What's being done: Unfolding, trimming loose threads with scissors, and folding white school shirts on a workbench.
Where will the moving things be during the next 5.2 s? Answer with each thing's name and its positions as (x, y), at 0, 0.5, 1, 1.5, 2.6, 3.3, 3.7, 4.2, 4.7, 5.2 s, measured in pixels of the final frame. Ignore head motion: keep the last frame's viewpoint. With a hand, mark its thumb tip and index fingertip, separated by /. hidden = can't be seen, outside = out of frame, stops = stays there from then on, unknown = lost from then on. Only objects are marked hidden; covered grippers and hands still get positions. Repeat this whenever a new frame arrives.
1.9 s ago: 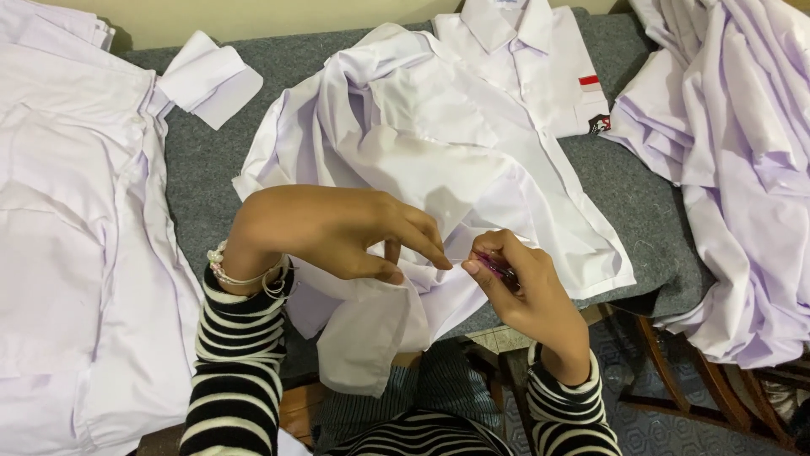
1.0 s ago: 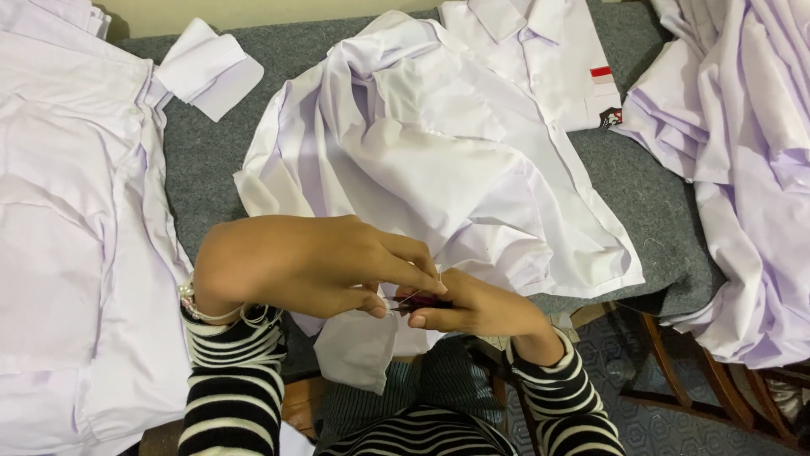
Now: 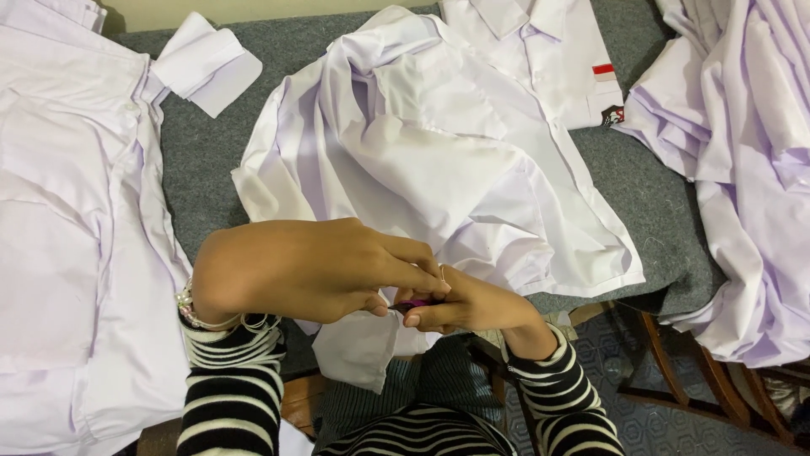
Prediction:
white school shirt with crest pocket: (433, 170) (432, 171) (432, 171) (433, 173) (418, 186) (430, 188) (453, 192) (438, 179) stops
black and pink thread snips: (415, 303) (450, 295) (487, 228) (494, 219) (558, 245) (566, 304) (593, 325) (526, 280) (492, 350) (481, 369)
left hand: (373, 292)/(446, 295) (377, 295)/(449, 276) (373, 285)/(461, 256) (424, 281)/(471, 225) (266, 105)/(237, 74) (294, 128)/(266, 121) (389, 120)/(362, 47) (481, 247)/(501, 218) stops
right hand: (406, 321)/(405, 315) (446, 347)/(425, 307) (462, 249)/(444, 215) (456, 233)/(466, 241) (531, 267)/(526, 244) (545, 319)/(564, 333) (568, 335)/(544, 307) (499, 283)/(530, 234) (486, 352)/(474, 311) (466, 364)/(476, 361)

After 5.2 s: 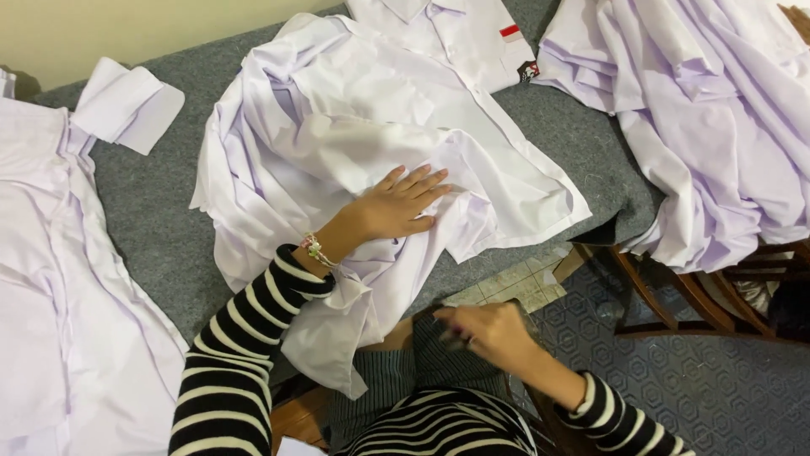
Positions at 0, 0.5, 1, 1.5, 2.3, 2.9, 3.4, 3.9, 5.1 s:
white school shirt with crest pocket: (377, 165) (377, 165) (377, 165) (377, 165) (377, 165) (374, 186) (330, 181) (308, 217) (355, 185)
black and pink thread snips: (458, 334) (479, 285) (534, 260) (577, 155) stops
left hand: (431, 220)/(448, 189) (430, 220)/(448, 190) (432, 220)/(447, 191) (383, 177)/(392, 160) (194, 118)/(182, 117) (241, 117)/(229, 124) (89, 148)/(74, 108) (31, 194)/(22, 178) (214, 209)/(212, 216)
right hand: (441, 333)/(451, 328) (466, 286)/(462, 276) (507, 267)/(510, 248) (565, 160)/(579, 136) (513, 249)/(516, 258) (505, 226)/(511, 242) (404, 276)/(406, 245) (364, 306)/(348, 295) (484, 188)/(502, 155)

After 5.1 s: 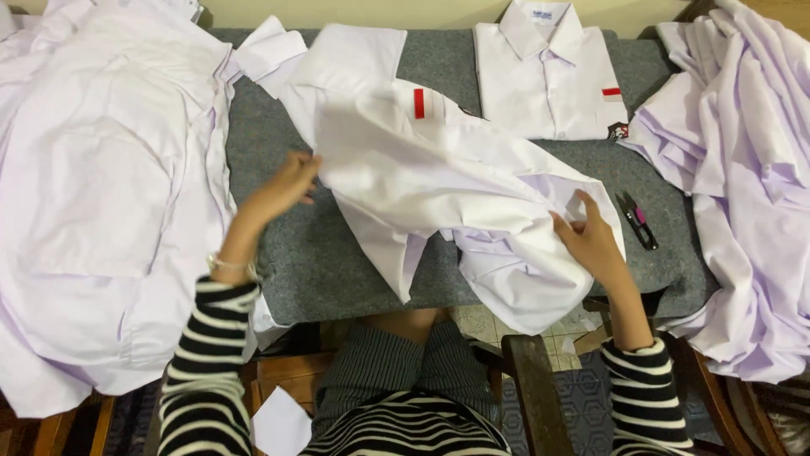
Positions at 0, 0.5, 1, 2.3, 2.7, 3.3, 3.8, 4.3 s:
white school shirt with crest pocket: (437, 177) (437, 176) (420, 190) (421, 201) (426, 200) (434, 215) (432, 213) (422, 211)
left hand: (321, 156)/(311, 164) (307, 160)/(306, 148) (265, 227)/(243, 207) (349, 283)/(371, 263) (343, 276)/(369, 257) (373, 314)/(390, 289) (326, 205)/(363, 175) (321, 152)/(326, 155)
right hand: (548, 219)/(573, 197) (546, 204)/(560, 205) (541, 140)/(567, 142) (499, 290)/(555, 230) (579, 236)/(590, 218) (612, 268)/(615, 285) (618, 196)/(624, 182) (581, 163)/(620, 150)

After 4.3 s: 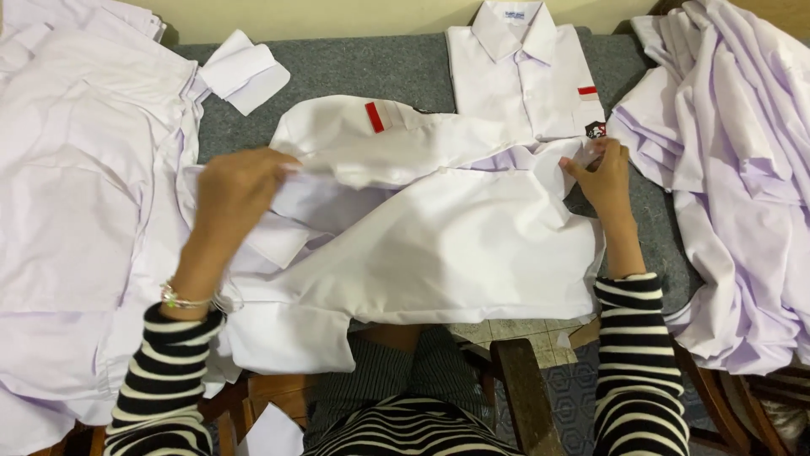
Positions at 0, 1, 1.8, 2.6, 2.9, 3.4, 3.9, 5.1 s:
white school shirt with crest pocket: (399, 222) (384, 193) (394, 194) (405, 223) (412, 224) (413, 210) (408, 221) (391, 201)
left hand: (290, 168)/(295, 171) (136, 61)/(138, 81) (133, 100)/(108, 120) (273, 103)/(247, 140) (311, 111)/(272, 133) (248, 83)/(243, 93) (270, 120)/(252, 109) (296, 39)/(287, 63)
right hand: (559, 162)/(597, 147) (624, 133)/(639, 129) (637, 134)/(644, 122) (601, 115)/(606, 109) (564, 125)/(574, 107) (635, 76)/(637, 101) (580, 115)/(607, 98) (370, 38)/(374, 44)

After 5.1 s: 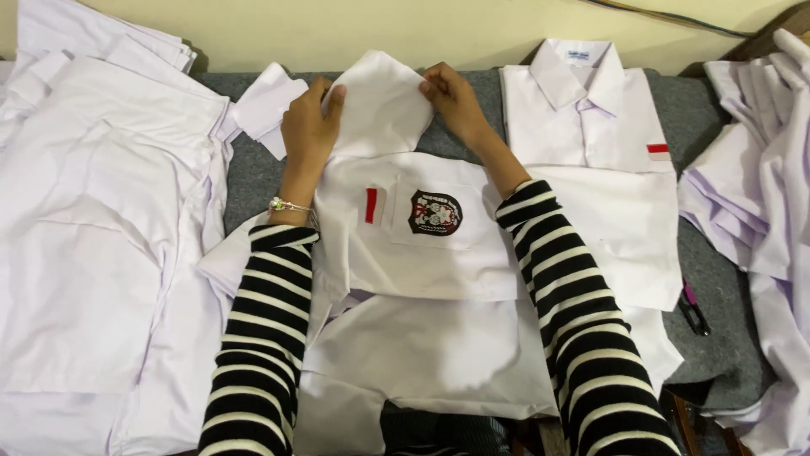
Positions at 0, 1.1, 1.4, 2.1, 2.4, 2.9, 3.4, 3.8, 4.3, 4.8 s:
left hand: (342, 84)/(328, 105) (343, 102)/(331, 114) (334, 95)/(324, 95) (355, 127)/(351, 103) (338, 100)/(346, 91) (349, 108)/(349, 98) (382, 150)/(352, 104) (384, 151)/(352, 105) (427, 160)/(429, 150) (425, 146)/(415, 142)
right hand: (421, 82)/(424, 88) (400, 86)/(388, 34) (393, 69)/(388, 38) (368, 115)/(354, 96) (359, 160)/(342, 131) (439, 177)/(437, 145) (406, 196)/(398, 172) (460, 170)/(464, 154) (600, 175)/(599, 164) (632, 161)/(648, 159)

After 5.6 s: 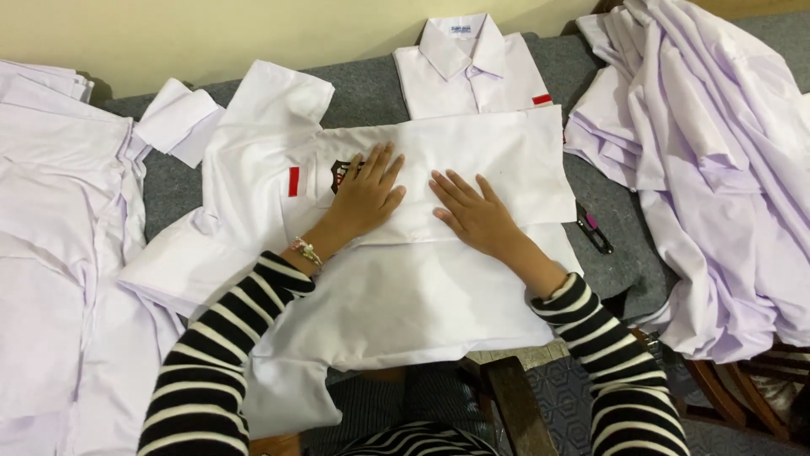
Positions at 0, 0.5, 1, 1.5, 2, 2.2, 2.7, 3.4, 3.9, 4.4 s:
left hand: (402, 189)/(403, 158) (401, 191)/(402, 159) (400, 192)/(401, 162) (400, 191)/(402, 161) (400, 192)/(402, 161) (401, 192)/(401, 162) (303, 233)/(306, 212) (186, 255)/(170, 233) (128, 268)/(164, 247) (106, 227)/(92, 230)
right hand: (436, 215)/(431, 185) (547, 188)/(553, 163) (515, 214)/(517, 185) (472, 243)/(463, 218) (537, 194)/(548, 169) (518, 206)/(520, 177) (553, 199)/(558, 186) (554, 147)/(566, 153) (557, 138)/(567, 146) (556, 134)/(566, 141)

